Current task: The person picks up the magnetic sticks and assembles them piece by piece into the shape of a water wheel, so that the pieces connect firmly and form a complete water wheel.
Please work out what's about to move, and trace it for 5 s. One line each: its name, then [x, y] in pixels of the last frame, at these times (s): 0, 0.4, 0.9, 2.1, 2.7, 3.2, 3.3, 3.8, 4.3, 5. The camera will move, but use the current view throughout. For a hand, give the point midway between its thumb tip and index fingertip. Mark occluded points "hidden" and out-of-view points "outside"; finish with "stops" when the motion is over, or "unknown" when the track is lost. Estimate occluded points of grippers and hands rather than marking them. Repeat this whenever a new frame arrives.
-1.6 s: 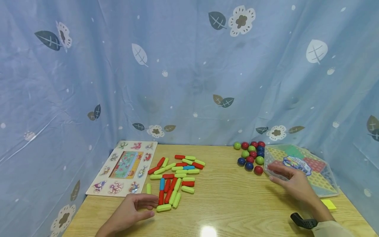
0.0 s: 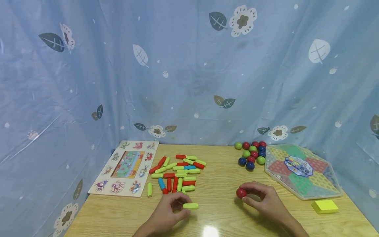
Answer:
red magnetic ball: [241, 193] [226, 200] [224, 203] [223, 202] [222, 203] [224, 203] [224, 203] [225, 203] [225, 203] [221, 189]
yellow-green magnetic stick: [191, 206] [211, 200] [212, 204] [215, 211] [219, 214] [222, 216] [222, 216] [222, 216] [221, 216] [220, 200]
red magnetic stick: hidden hidden hidden hidden hidden hidden hidden hidden [185, 179] [202, 189]
left hand: [192, 208] [213, 204] [214, 206] [219, 215] [209, 207] [167, 192] [166, 193] [184, 190] [189, 182] [209, 190]
right hand: [243, 194] [227, 201] [226, 204] [223, 204] [224, 204] [227, 204] [227, 204] [227, 204] [227, 204] [222, 189]

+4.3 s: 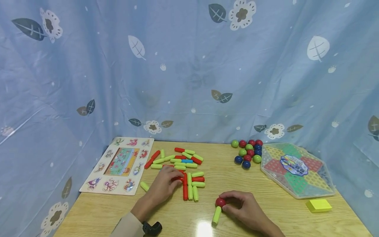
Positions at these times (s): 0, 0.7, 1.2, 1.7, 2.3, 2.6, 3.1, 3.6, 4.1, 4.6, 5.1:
red magnetic ball: [220, 203] [217, 188] [214, 185] [213, 188] [215, 191] stops
yellow-green magnetic stick: [217, 215] [215, 199] [213, 196] [212, 201] [219, 204] [223, 202] [224, 202] [225, 199] [225, 197] stops
red magnetic stick: [181, 178] [198, 188] [201, 183] [202, 188] [205, 195] [208, 201] [209, 202] [211, 203] [211, 203] [216, 206] [216, 206]
yellow-green magnetic stick: [198, 184] [198, 184] [198, 184] [198, 184] [198, 184] [198, 184] [193, 172] [203, 182] [205, 186] [211, 192] [207, 191]
left hand: [184, 180] [204, 189] [205, 184] [208, 190] [211, 197] [205, 187] [197, 177] [206, 188] [209, 194] [181, 172] [184, 175]
right hand: [223, 203] [218, 188] [215, 185] [214, 189] [215, 191] stops

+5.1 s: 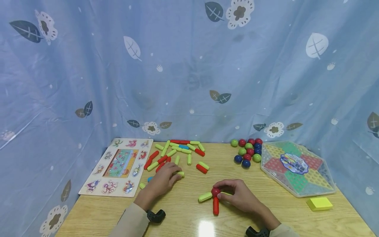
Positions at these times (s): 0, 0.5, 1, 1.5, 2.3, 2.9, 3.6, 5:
yellow-green magnetic stick: [226, 194] [226, 193] [227, 193] [226, 193] [227, 194] [227, 191] [220, 180] [221, 185]
red magnetic stick: [216, 206] [218, 207] [220, 208] [222, 208] [223, 210] [223, 208] hidden [233, 197]
yellow-green magnetic stick: [205, 197] [206, 201] [207, 204] [209, 205] [211, 208] [211, 207] [221, 203] [229, 210]
yellow-green magnetic stick: [179, 174] [204, 192] [204, 193] [205, 194] [205, 197] [206, 196] [212, 200] [219, 208]
red magnetic stick: [202, 169] [202, 169] [202, 169] [202, 169] [202, 169] [207, 190] [207, 190] [210, 200]
yellow-green magnetic stick: [204, 165] [204, 165] [204, 165] [204, 165] [204, 165] [204, 165] [204, 165] [212, 175]
left hand: [184, 176] [208, 193] [209, 196] [210, 196] [204, 170] [209, 190] [211, 193] [213, 177]

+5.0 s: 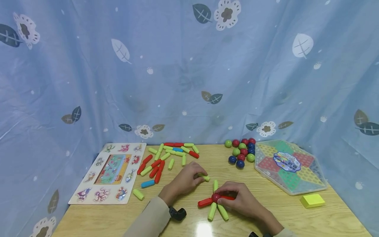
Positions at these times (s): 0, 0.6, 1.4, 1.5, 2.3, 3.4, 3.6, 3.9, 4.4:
red magnetic ball: [216, 197] [215, 198] [210, 200] [210, 200] [209, 201] hidden hidden hidden [195, 194]
yellow-green magnetic stick: [216, 186] [213, 187] [207, 189] [207, 190] [203, 190] [201, 182] stops
red magnetic stick: [227, 198] [226, 197] [220, 198] [220, 199] [217, 198] [209, 200] [208, 200] [208, 196] [207, 197]
yellow-green magnetic stick: [223, 212] [224, 212] [220, 213] [220, 214] [220, 211] [200, 212] [198, 211] [197, 208] [197, 209]
red magnetic stick: [205, 203] [205, 205] [201, 209] [201, 209] [201, 212] hidden hidden hidden hidden
yellow-green magnetic stick: [205, 177] [204, 195] [199, 198] [199, 198] [196, 201] hidden hidden hidden hidden
dark blue magnetic ball: [240, 164] [240, 164] [240, 164] [240, 164] [240, 164] [229, 178] [222, 191] [218, 197] [217, 200]
left hand: [208, 179] [209, 198] [204, 202] [203, 202] [207, 204] [208, 198] [207, 199] [206, 196] [204, 194]
right hand: [218, 198] [217, 198] [212, 201] [212, 201] [221, 189] [230, 178] [223, 191] [220, 198] [224, 189]

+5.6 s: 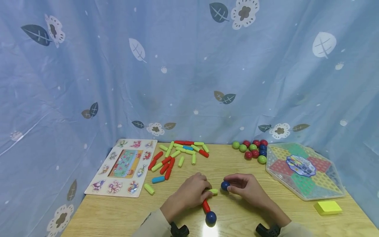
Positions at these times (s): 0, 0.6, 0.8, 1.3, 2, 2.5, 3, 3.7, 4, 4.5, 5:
yellow-green magnetic stick: [212, 192] [210, 195] [210, 201] [204, 207] [203, 209] [202, 209] [196, 213] [195, 214] [196, 213] hidden hidden
red magnetic stick: [206, 207] [199, 207] [197, 209] hidden hidden hidden hidden hidden hidden hidden hidden
yellow-green magnetic stick: hidden hidden hidden hidden hidden hidden [205, 182] [206, 184] [207, 186] [210, 189] [215, 191]
red magnetic stick: hidden hidden hidden [205, 181] [208, 185] [207, 187] [211, 194] [212, 195] [212, 194] [214, 199] [216, 203]
yellow-green magnetic stick: hidden [205, 183] [208, 187] [209, 192] [212, 196] [211, 197] [210, 205] [208, 207] [208, 207] [209, 211] [206, 212]
dark blue magnetic ball: [211, 219] [201, 220] [196, 223] [180, 214] hidden hidden [175, 197] [175, 196] [175, 195] [179, 192] [184, 184]
dark blue magnetic ball: [225, 186] [221, 199] [221, 207] [209, 217] [206, 221] [205, 222] [193, 223] [191, 224] [191, 223] [189, 223] hidden
green magnetic ball: [262, 159] [262, 159] [262, 159] [261, 161] [222, 198] [222, 201] [219, 213] [217, 218] [217, 217] [216, 224] [208, 225]
red magnetic ball: [248, 155] [248, 155] [248, 155] [248, 155] [248, 155] [248, 155] [261, 164] [228, 192] [227, 196] [232, 203] [235, 208]
left hand: [213, 195] [207, 196] [206, 198] [208, 193] [211, 197] [206, 190] [210, 196] [211, 197] [211, 196] [212, 197] [216, 194]
right hand: [228, 184] [250, 171] [269, 160] [263, 162] [224, 198] [246, 175] [256, 162] [224, 187] [223, 192] [253, 164] [266, 152]

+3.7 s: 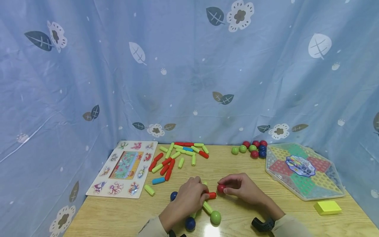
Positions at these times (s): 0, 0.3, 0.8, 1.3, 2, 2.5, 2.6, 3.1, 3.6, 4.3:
yellow-green magnetic stick: [205, 184] [207, 186] [209, 190] [214, 191] [213, 192] [215, 193] [214, 195] [213, 204] [218, 206] [211, 206]
red magnetic stick: [211, 196] [212, 194] [213, 200] [215, 203] [213, 204] [213, 206] [213, 207] [210, 215] [212, 215] [203, 212]
yellow-green magnetic stick: [207, 207] [207, 207] [208, 211] [205, 213] [204, 213] [204, 215] [203, 215] [199, 219] hidden hidden
dark blue magnetic ball: [174, 196] [175, 195] [179, 192] [183, 184] [182, 185] [184, 185] [184, 185] [189, 182] [199, 178] [205, 176]
dark blue magnetic ball: [190, 224] [190, 223] [188, 222] hidden hidden hidden hidden hidden hidden [182, 186]
green magnetic ball: [216, 218] [216, 217] [215, 224] [207, 225] [206, 226] [205, 229] [204, 229] [195, 232] [193, 226] hidden
red magnetic ball: [221, 189] [221, 193] [225, 200] [227, 206] [224, 209] [225, 212] [224, 214] [220, 226] [217, 228] [202, 226]
dark blue magnetic ball: [262, 154] [262, 154] [262, 154] [262, 153] [237, 177] [223, 190] [223, 192] [225, 204] [230, 210] [221, 215]
red magnetic ball: [254, 155] [254, 155] [254, 155] [254, 155] [254, 155] [254, 155] [254, 155] [254, 155] [254, 155] [243, 158]
right hand: [223, 188] [222, 192] [252, 164] [265, 152] [240, 176] [225, 190] [224, 191] [233, 186] [257, 155] [247, 159]

